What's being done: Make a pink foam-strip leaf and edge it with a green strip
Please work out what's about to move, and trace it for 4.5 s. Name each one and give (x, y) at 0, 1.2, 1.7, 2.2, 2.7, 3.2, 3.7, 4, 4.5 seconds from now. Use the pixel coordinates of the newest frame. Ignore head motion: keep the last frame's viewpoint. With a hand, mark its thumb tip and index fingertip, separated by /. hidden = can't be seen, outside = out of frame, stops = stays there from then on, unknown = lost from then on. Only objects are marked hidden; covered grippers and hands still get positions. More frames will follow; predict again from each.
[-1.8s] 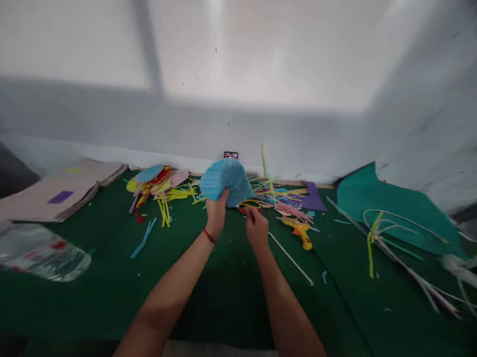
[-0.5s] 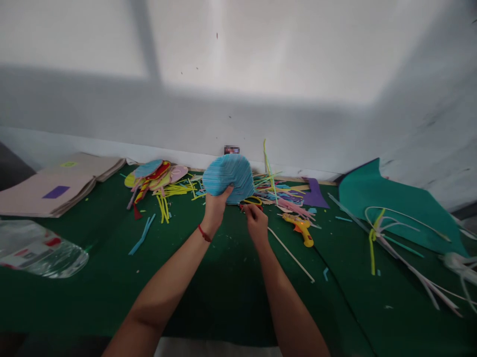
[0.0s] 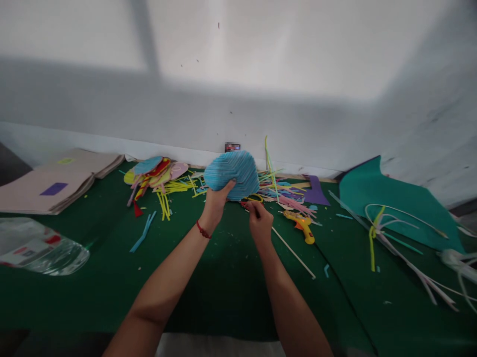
blue pipe-cleaner leaf: (233, 175) (231, 172) (230, 173) (229, 174) (233, 179) (231, 180) (236, 188) stops
left hand: (236, 180)/(231, 172) (236, 184)/(233, 172) (233, 184)/(230, 173) (234, 183)/(232, 176) (238, 186)/(235, 180) (237, 186)/(233, 180) (188, 160)/(205, 167) (191, 161)/(204, 168) (187, 161)/(198, 165)
right hand: (249, 204)/(244, 206) (248, 206)/(244, 204) (247, 206)/(243, 204) (245, 204)/(241, 206) (247, 206)/(247, 213) (244, 205)/(239, 210) (259, 209)/(257, 214) (258, 210)/(255, 216) (259, 207)/(255, 210)

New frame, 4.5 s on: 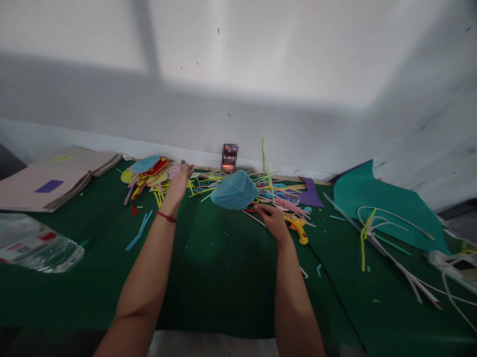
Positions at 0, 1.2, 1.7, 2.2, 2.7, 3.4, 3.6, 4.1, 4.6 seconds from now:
blue pipe-cleaner leaf: (235, 190) (229, 201) (245, 193) (238, 187) (218, 190) (222, 247) stops
left hand: (185, 161)/(196, 165) (199, 163)/(205, 160) (194, 163)/(204, 162) (210, 173)/(221, 179) (212, 193)/(211, 188) (215, 254)/(214, 235) (230, 266)/(229, 246) stops
right hand: (255, 207)/(251, 210) (245, 213)/(248, 221) (251, 207)/(250, 214) (249, 203)/(255, 215) (241, 209)/(238, 212) (249, 252)/(248, 254) (248, 250)/(248, 254) (251, 255)/(252, 261) (250, 254)/(251, 260)

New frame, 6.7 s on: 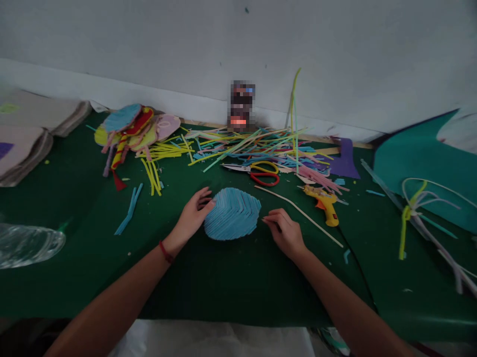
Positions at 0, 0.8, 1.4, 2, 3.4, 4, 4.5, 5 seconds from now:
blue pipe-cleaner leaf: (232, 214) (229, 207) (226, 226) (227, 223) stops
left hand: (213, 201)/(210, 188) (221, 215)/(226, 203) (221, 224)/(222, 216) (221, 218)/(223, 211) (231, 230)/(238, 215) (228, 221)/(238, 216) (230, 222)/(238, 209) (229, 222)/(239, 210)
right hand: (265, 220)/(264, 221) (267, 220)/(264, 221) (262, 231)/(261, 232) (264, 228)/(262, 230) (263, 228)/(261, 233) stops

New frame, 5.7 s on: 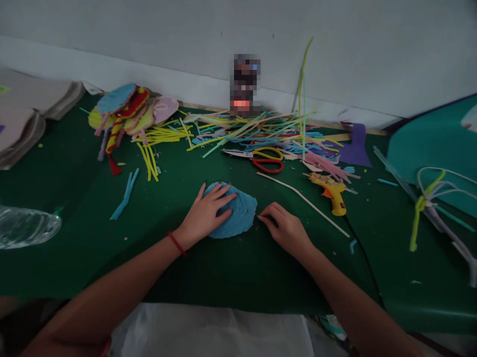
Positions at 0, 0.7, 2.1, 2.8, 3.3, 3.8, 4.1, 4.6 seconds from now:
blue pipe-cleaner leaf: (230, 210) (231, 213) (238, 195) (224, 191) (250, 166) (243, 174) (241, 176) (245, 180)
left hand: (230, 210)/(237, 196) (231, 214)/(238, 197) (214, 187)/(207, 169) (206, 185)/(211, 179) (222, 168)/(226, 169) (241, 185)/(237, 177) (238, 184)/(234, 176) (242, 190)/(236, 181)
right hand: (261, 217)/(261, 220) (264, 221)/(262, 226) (269, 212)/(266, 214) (252, 198)/(247, 210) (265, 171)/(262, 169) (260, 182)/(258, 174) (256, 185)/(254, 178) (250, 186)/(252, 180)

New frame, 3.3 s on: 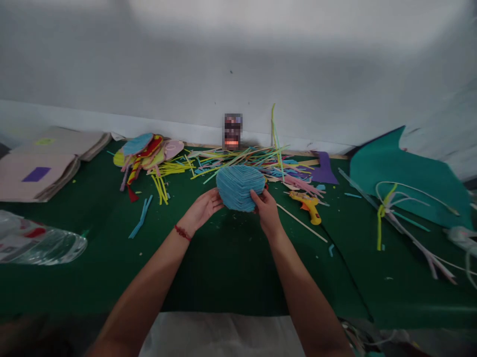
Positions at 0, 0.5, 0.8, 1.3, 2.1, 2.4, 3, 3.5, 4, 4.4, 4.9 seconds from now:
blue pipe-cleaner leaf: (240, 187) (236, 194) (234, 195) (238, 198) (254, 191) (257, 191) (263, 190) (266, 190) (270, 188) stops
left hand: (220, 190)/(223, 191) (235, 201)/(232, 196) (233, 201)/(229, 196) (236, 205)/(232, 200) (247, 211)/(247, 220) (244, 210)/(245, 219) (244, 211)/(241, 219) stops
right hand: (250, 190)/(250, 189) (247, 198)/(246, 193) (245, 200)/(244, 196) (241, 202)/(243, 198) (264, 189)/(261, 187) (259, 191)/(261, 185) (264, 191)/(266, 185) (266, 191)/(268, 187) (270, 190)/(278, 184) (266, 191)/(277, 183) (265, 191)/(274, 182)

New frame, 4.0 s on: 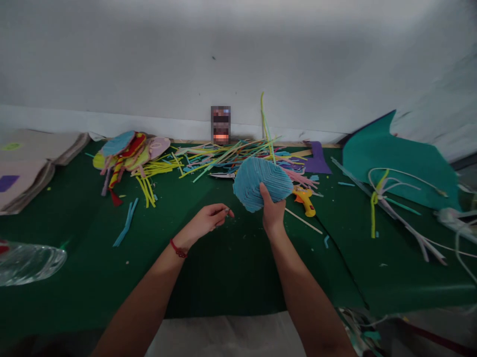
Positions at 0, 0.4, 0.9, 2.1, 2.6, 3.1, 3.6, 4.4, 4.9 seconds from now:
blue pipe-cleaner leaf: (261, 183) (259, 182) (257, 182) (234, 199) (231, 202) (230, 204) (230, 205) (224, 198) (224, 199)
left hand: (232, 210)/(231, 217) (231, 211)/(230, 219) (231, 210)/(230, 218) (226, 203)/(224, 200) (228, 209)/(227, 199) (230, 211)/(229, 201) (230, 211)/(227, 202) (226, 202)/(222, 195) (226, 205)/(222, 193)
right hand: (261, 186)/(269, 178) (256, 188)/(268, 178) (255, 187)/(265, 177) (233, 206)/(235, 192) (230, 211)/(231, 199) (231, 213)/(231, 198) (229, 215)/(230, 198) (233, 203)/(233, 196) (236, 201)/(235, 195)

